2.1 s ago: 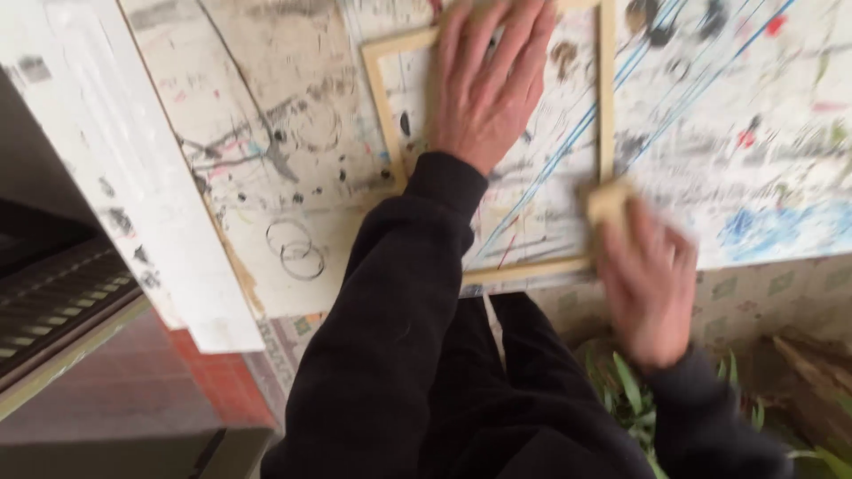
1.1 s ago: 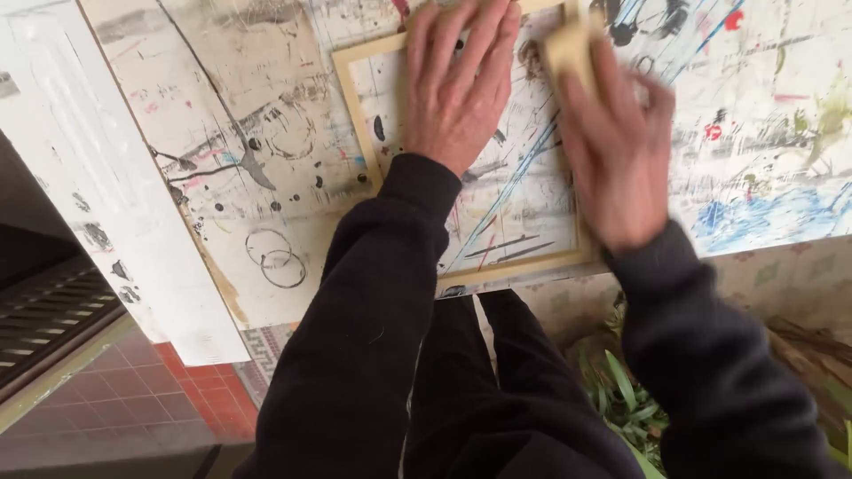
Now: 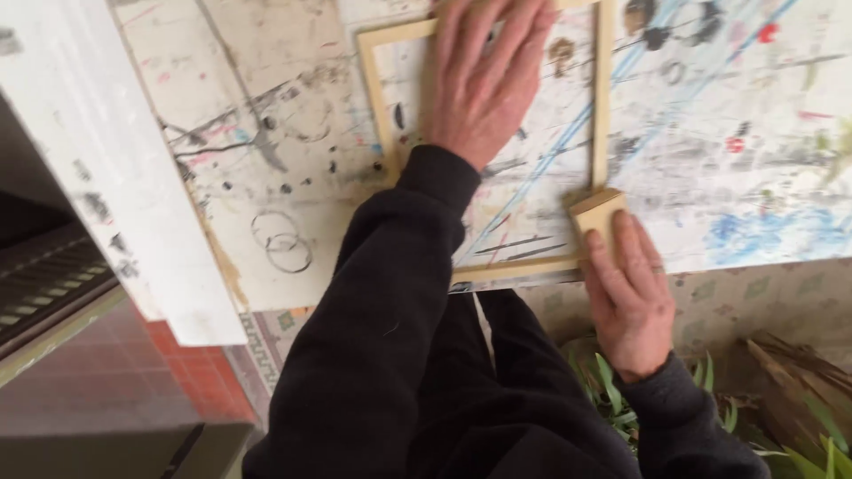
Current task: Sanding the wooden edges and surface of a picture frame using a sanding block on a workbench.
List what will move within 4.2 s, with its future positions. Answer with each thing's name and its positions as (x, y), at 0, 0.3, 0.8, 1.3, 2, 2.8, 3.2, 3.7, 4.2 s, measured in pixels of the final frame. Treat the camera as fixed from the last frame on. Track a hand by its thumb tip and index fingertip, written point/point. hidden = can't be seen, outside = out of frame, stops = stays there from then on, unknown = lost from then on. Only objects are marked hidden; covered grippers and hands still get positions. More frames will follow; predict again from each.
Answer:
small wooden picture frame: (490, 138) (483, 133) (490, 148) (525, 115) (495, 120) (783, 163) outside outside (844, 124)
long wooden sanding block: (602, 237) (608, 75) (771, 97) (746, 330) (739, 283) outside outside outside outside
left hand: (524, 38)/outside (523, 51)/(535, 9) (522, 53)/outside (533, 5)/outside (582, 230)/(608, 152) outside outside outside outside
right hand: (587, 250)/(592, 218) (595, 156)/(598, 119) (717, 151)/(753, 98) (766, 331)/(804, 313) (728, 286)/(759, 257) outside outside outside outside

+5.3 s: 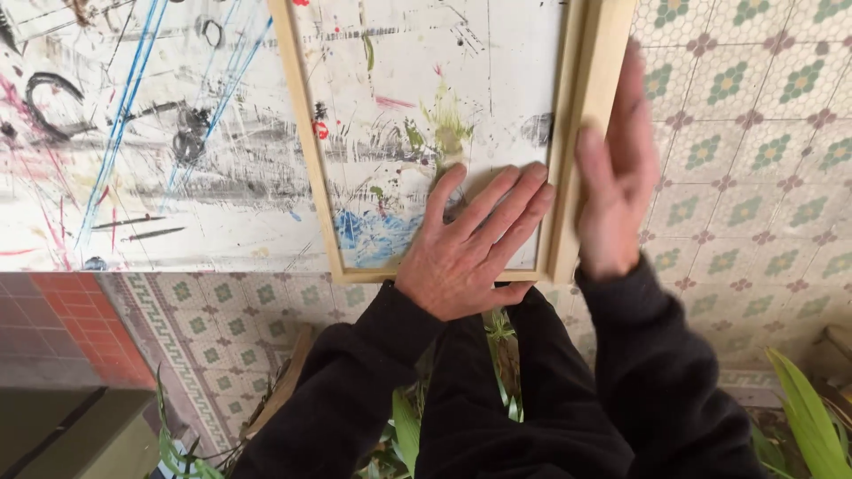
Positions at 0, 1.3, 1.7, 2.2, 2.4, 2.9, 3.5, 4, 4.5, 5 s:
small wooden picture frame: (433, 113) (424, 113) (434, 108) (433, 130) (436, 119) (451, 120) (448, 123) (455, 113) (443, 107) (444, 106)
long wooden sanding block: (594, 113) (568, 229) (591, 152) (578, 249) outside outside (599, 163) (611, 105) outside outside
left hand: (536, 282)/(547, 185) (546, 292)/(537, 175) (544, 295)/(548, 174) (554, 280)/(553, 172) (554, 288)/(559, 180) (574, 280)/(568, 171) (549, 274)/(561, 160) (545, 275)/(559, 159) (546, 275)/(559, 155) (541, 281)/(556, 158)
right hand: (582, 160)/(625, 94) (578, 231)/(607, 172) (592, 155)/(629, 90) (588, 209)/(612, 145) (621, 7)/outside outside (609, 124)/(635, 55) (624, 58)/outside outside (635, 4)/outside

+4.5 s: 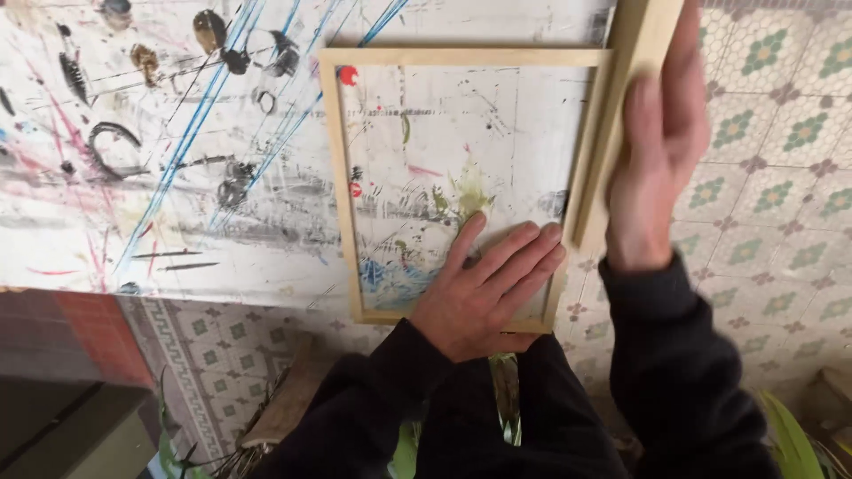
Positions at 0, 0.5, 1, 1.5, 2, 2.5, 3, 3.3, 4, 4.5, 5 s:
small wooden picture frame: (459, 189) (460, 187) (451, 166) (457, 184) (452, 181) (471, 177) (469, 188) (456, 197) (464, 188) (474, 175) (467, 176)
long wooden sanding block: (626, 100) (624, 111) (602, 172) (571, 294) (562, 324) (594, 321) (587, 255) (579, 294) (595, 217) (634, 154) (619, 186)
left hand: (541, 348)/(559, 248) (536, 353)/(557, 249) (532, 348)/(552, 246) (544, 357)/(548, 248) (551, 338)/(553, 243) (559, 324)/(563, 242) (555, 334)/(556, 244) (552, 327)/(547, 242) (558, 353)/(560, 248) stops
right hand: (638, 115)/(664, 51) (635, 130)/(679, 71) (611, 213)/(638, 163) (587, 273)/(615, 224) (564, 319)/(593, 266) (589, 295)/(619, 245) (588, 267)/(613, 206) (579, 291)/(612, 237) (593, 271)/(634, 208) (637, 175)/(683, 110) (615, 217)/(655, 155)

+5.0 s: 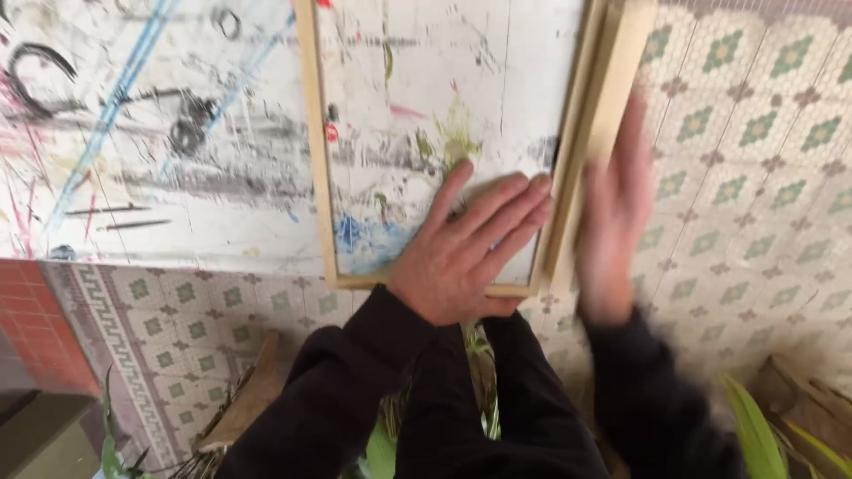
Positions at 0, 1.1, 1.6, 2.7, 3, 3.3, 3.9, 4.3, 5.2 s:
small wooden picture frame: (439, 133) (461, 126) (456, 131) (458, 138) (462, 128) (454, 126) (450, 124) (451, 126) (449, 140)
long wooden sanding block: (596, 140) (594, 207) (636, 70) (588, 245) (651, 52) (624, 95) (631, 15) (620, 97) (614, 65)
left hand: (527, 320)/(546, 202) (556, 313)/(560, 200) (547, 312)/(561, 198) (553, 307)/(559, 194) (538, 309)/(561, 195) (536, 314)/(557, 200) (536, 308)/(556, 198) (538, 309)/(557, 197) (530, 309)/(555, 205)
right hand: (593, 170)/(631, 109) (591, 202)/(637, 146) (627, 119)/(682, 53) (591, 219)/(631, 161) (673, 42)/outside (626, 91)/(683, 13) (628, 26)/outside (621, 123)/(668, 59) (607, 76)/(635, 1)

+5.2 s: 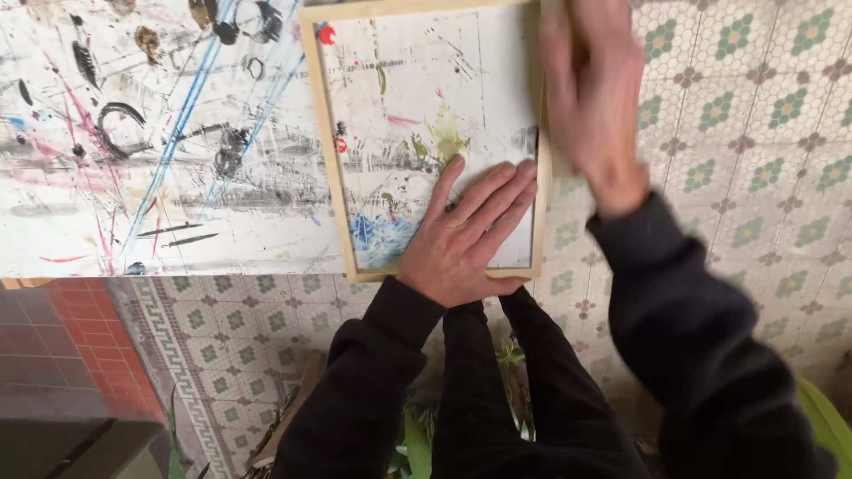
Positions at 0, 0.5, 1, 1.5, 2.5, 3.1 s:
small wooden picture frame: (433, 140) (432, 137) (460, 129) (474, 127) (474, 127) (505, 166)
long wooden sanding block: (559, 60) (568, 35) (652, 340) (667, 343) (705, 333) (712, 343)
left hand: (525, 281)/(530, 183) (523, 283)/(526, 185) (547, 288)/(539, 186) (581, 279)/(590, 240) (575, 286)/(614, 263) (472, 56)/(476, 35)
right hand: (555, 69)/(566, 7) (578, 40)/(595, 32) (644, 324)/(663, 294) (663, 330)/(678, 293) (699, 326)/(716, 292) (719, 333)/(738, 293)

